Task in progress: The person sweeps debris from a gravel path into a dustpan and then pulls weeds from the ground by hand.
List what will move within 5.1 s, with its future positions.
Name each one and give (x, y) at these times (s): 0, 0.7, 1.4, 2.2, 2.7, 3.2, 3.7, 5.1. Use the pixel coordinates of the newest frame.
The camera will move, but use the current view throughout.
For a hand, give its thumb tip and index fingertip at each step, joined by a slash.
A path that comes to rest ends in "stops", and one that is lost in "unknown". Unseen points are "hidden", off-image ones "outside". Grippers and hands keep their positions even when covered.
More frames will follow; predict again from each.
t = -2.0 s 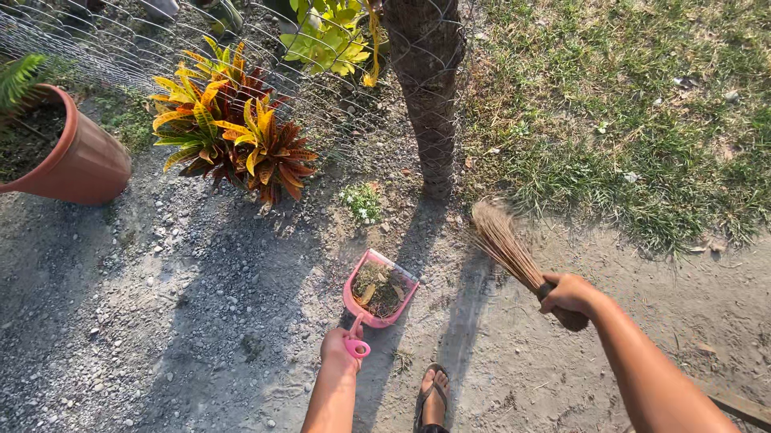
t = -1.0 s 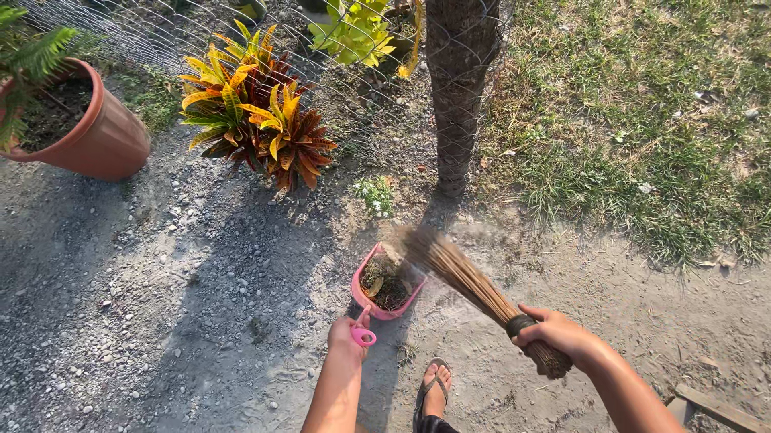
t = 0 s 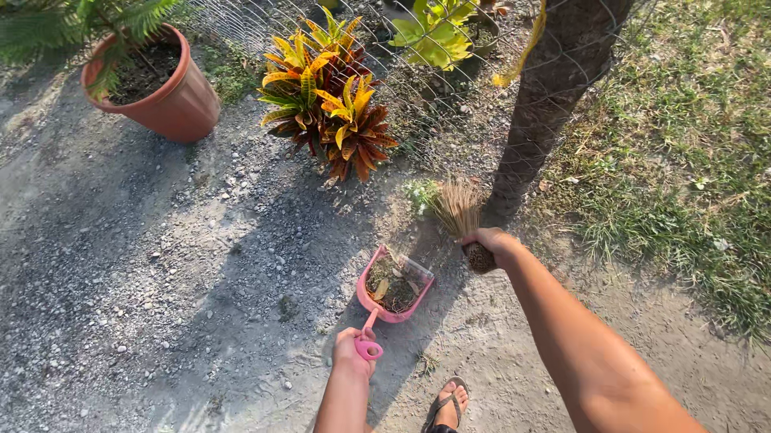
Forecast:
pink long-handled dustpan: (393, 289) (333, 270) (314, 257) (310, 260) (308, 275) (289, 287) (303, 305) (270, 368)
brown stick broom: (466, 225) (406, 233) (396, 226) (421, 260) (367, 271) (338, 299) (432, 300) (381, 349)
left hand: (360, 332)/(358, 330) (315, 301)/(320, 290) (289, 285)/(290, 282) (272, 296)/(280, 293) (262, 301)/(269, 301) (256, 315)/(264, 311) (265, 338)/(271, 337) (230, 428)/(235, 426)
right hand: (461, 243)/(463, 245) (446, 294)/(444, 244) (426, 239)/(433, 227) (422, 294)/(428, 298) (378, 312)/(394, 287) (356, 333)/(375, 301) (416, 324)/(422, 333) (381, 403)/(398, 372)

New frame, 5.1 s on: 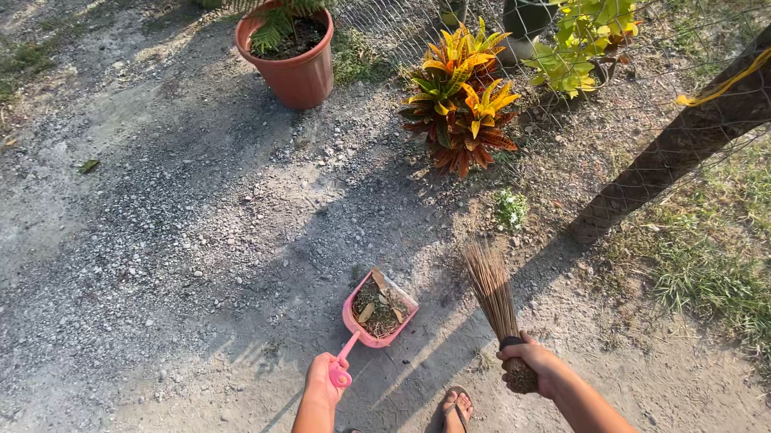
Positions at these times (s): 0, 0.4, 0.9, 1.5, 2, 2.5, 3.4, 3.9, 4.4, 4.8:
pink long-handled dustpan: (378, 312) (344, 331) (312, 332) (296, 340) (285, 349) (264, 373) (254, 386) (220, 381) (210, 379) (181, 373)
brown stick broom: (500, 315) (409, 369) (382, 306) (402, 356) (352, 384) (335, 386) (333, 358) (316, 320) (260, 336) (256, 270)
left hand: (336, 354)/(339, 354) (319, 360)/(320, 356) (287, 377)/(287, 376) (266, 383)/(266, 384) (258, 390)/(260, 388) (251, 417)/(250, 412) outside outside (188, 428)/(190, 428) outside
right hand: (500, 359)/(509, 341) (424, 411)/(431, 390) (373, 339)/(386, 316) (397, 399)/(410, 380) outside/(392, 402) outside/(364, 383) (367, 392)/(369, 345) (313, 353)/(325, 337) (291, 351)/(300, 325) (254, 298)/(264, 293)

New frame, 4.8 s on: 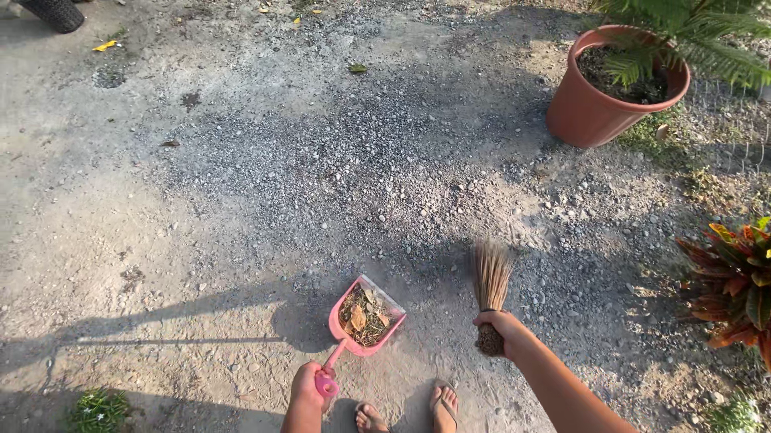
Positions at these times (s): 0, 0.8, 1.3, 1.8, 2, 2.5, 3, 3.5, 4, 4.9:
pink long-handled dustpan: (365, 319) (304, 270) (247, 247) (208, 257) (197, 267) (186, 316) (166, 391) outside outside outside
brown stick broom: (492, 296) (405, 272) (368, 257) (292, 249) (299, 291) (309, 306) (312, 315) (285, 336) outside outside
left hand: (322, 361)/(320, 363) (259, 316)/(260, 317) (219, 318)/(226, 323) (196, 336)/(197, 336) (192, 349)/(193, 351) (207, 404)/(209, 401) outside outside outside outside
right hand: (475, 321)/(481, 320) (392, 280)/(394, 284) (361, 277)/(364, 282) (309, 260)/(314, 266) (316, 280)/(324, 288) (330, 312)/(338, 312) (343, 336)/(345, 327) (298, 336)/(303, 334) (246, 422)/(258, 427) outside

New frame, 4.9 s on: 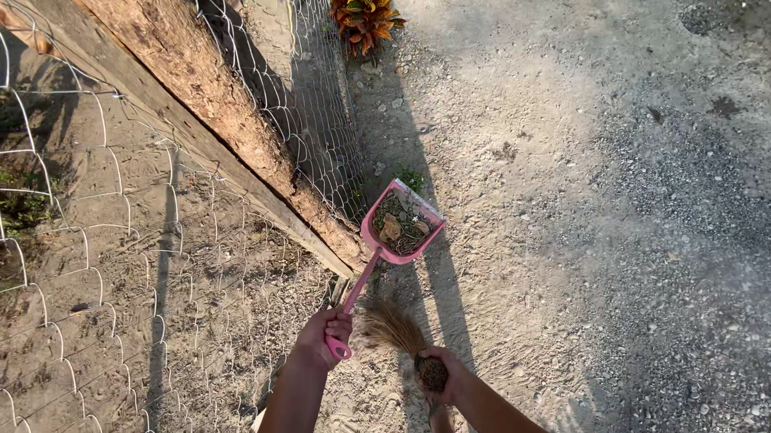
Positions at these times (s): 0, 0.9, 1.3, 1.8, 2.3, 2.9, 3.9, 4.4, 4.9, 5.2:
pink long-handled dustpan: (400, 226) (423, 215) (446, 205) (486, 180) (562, 171) (653, 172) (729, 124) (688, 104) (679, 100) (667, 84)
brown stick broom: (408, 342) (484, 300) (598, 302) (593, 258) (714, 285) outside outside outside outside (723, 183)
left hand: (339, 307)/(346, 310) (370, 281)/(375, 283) (385, 269)/(389, 273) (421, 244)/(428, 246) (490, 230)/(493, 232) (563, 218)/(567, 222) (632, 154)/(634, 158) (604, 139)/(608, 142) (591, 136)/(595, 136) (583, 134)/(590, 135)
right hand: (419, 357)/(416, 364) (508, 319)/(500, 325) (585, 312)/(583, 317) (629, 272)/(620, 278) (766, 308)/(745, 313) outside outside outside outside (748, 197)/(728, 210)

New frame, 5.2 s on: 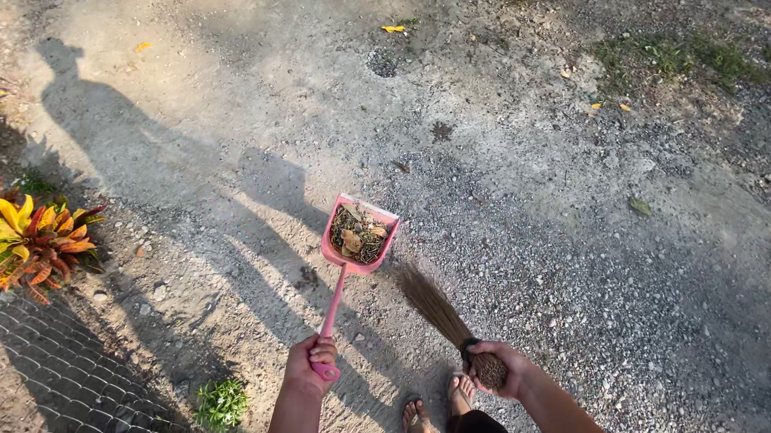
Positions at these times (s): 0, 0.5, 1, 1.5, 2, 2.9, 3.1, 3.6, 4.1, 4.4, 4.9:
pink long-handled dustpan: (358, 237) (289, 265) (245, 316) (229, 379) (198, 416) (186, 354) (215, 315) (273, 194) (307, 82) (318, 36) outside
brown stick broom: (451, 327) (433, 298) (396, 304) (388, 281) (316, 324) (337, 276) (366, 261) (388, 163) (391, 76) (384, 17) outside
left hand: (319, 335)/(324, 336) (281, 377)/(284, 381) outside outside outside outside (224, 416)/(226, 417) (265, 268)/(266, 271) (296, 149)/(295, 151) (302, 92)/(300, 92) (313, 12)/(313, 11)
right hand: (472, 346)/(470, 349) (442, 332)/(446, 334) (404, 330)/(407, 333) (390, 309)/(394, 308) (326, 319)/(330, 326) (351, 288)/(357, 294) (383, 256)/(387, 266) (401, 176)/(403, 185) (405, 89)/(405, 99) (398, 28)/(397, 40) outside

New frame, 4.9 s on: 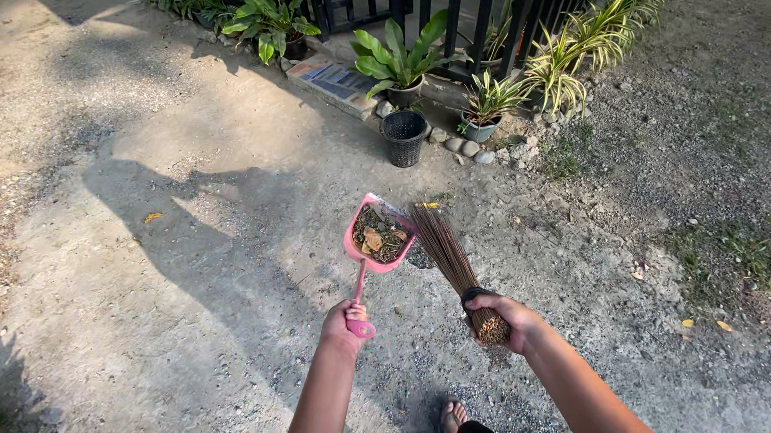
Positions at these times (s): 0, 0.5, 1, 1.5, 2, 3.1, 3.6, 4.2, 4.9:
pink long-handled dustpan: (378, 236) (391, 146) (387, 93) (386, 65) (391, 64) (352, 80) (294, 170) (238, 327) outside
brown stick broom: (459, 273) (459, 160) (444, 95) (427, 76) (440, 87) (415, 102) (374, 160) (325, 261) outside
left hand: (354, 301)/(355, 301) (372, 195)/(371, 196) (377, 130)/(377, 131) (389, 97)/(390, 99) (395, 104)/(390, 105) (363, 137)/(362, 136) (329, 215)/(333, 214) (296, 348)/(302, 345) outside
right hand: (470, 303)/(469, 307) (471, 184)/(467, 183) (454, 112)/(454, 119) (433, 92)/(434, 94) (442, 111)/(456, 99) (436, 115)/(431, 124) (399, 166)/(399, 173) (354, 252)/(357, 259) outside

